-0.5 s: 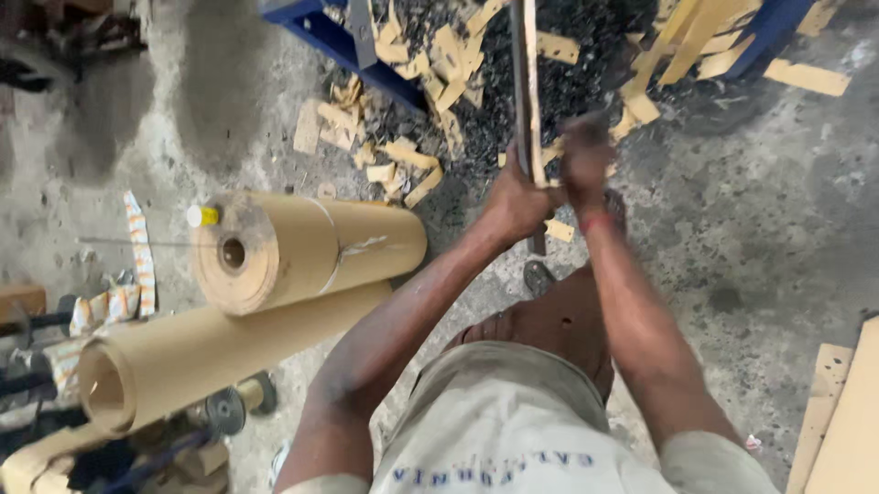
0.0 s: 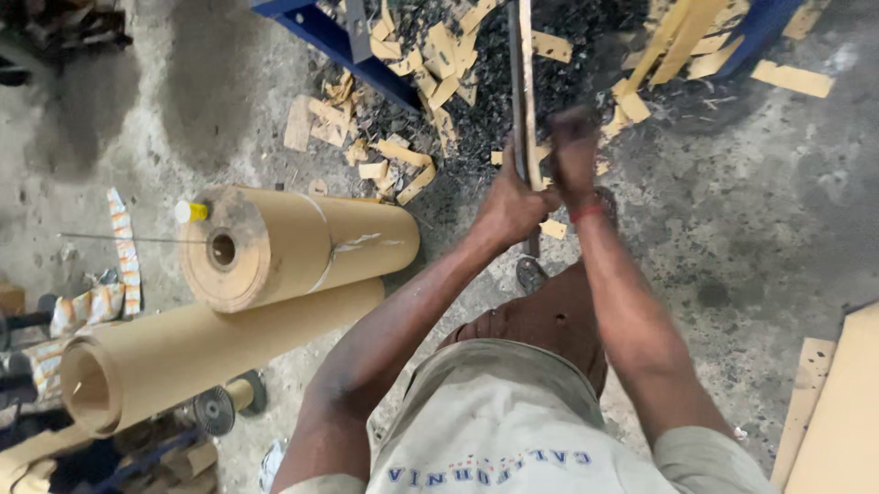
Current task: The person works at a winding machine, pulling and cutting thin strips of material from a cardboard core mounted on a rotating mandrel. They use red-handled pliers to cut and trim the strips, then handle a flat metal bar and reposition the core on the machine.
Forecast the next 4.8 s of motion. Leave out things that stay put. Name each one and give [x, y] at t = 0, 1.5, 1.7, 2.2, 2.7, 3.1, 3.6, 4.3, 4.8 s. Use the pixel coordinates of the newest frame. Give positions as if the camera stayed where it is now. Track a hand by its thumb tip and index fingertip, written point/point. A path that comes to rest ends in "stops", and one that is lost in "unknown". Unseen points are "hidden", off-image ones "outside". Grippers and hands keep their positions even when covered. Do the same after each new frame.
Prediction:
wide flat metal bar with holes: [522, 117] [532, 193] [515, 214] [524, 222] [552, 155] [549, 184] [564, 219] [448, 344] [453, 303]
narrow dark metal file: hidden hidden [688, 228] [655, 226] [729, 48] [604, 184] [597, 224] [565, 12] outside
left hand: [544, 198]/[502, 131] [586, 282]/[510, 197] [579, 296]/[504, 217] [575, 311]/[517, 230] [560, 241]/[584, 209] [556, 273]/[567, 226] [563, 312]/[574, 256] [455, 346]/[472, 342] [460, 316]/[477, 309]
right hand: [571, 106]/[571, 118] [583, 212]/[584, 221] [604, 224]/[606, 229] [567, 241]/[576, 238] [649, 99]/[672, 87] [636, 221]/[642, 195] [637, 255]/[644, 229] [524, 19]/[521, 29] outside

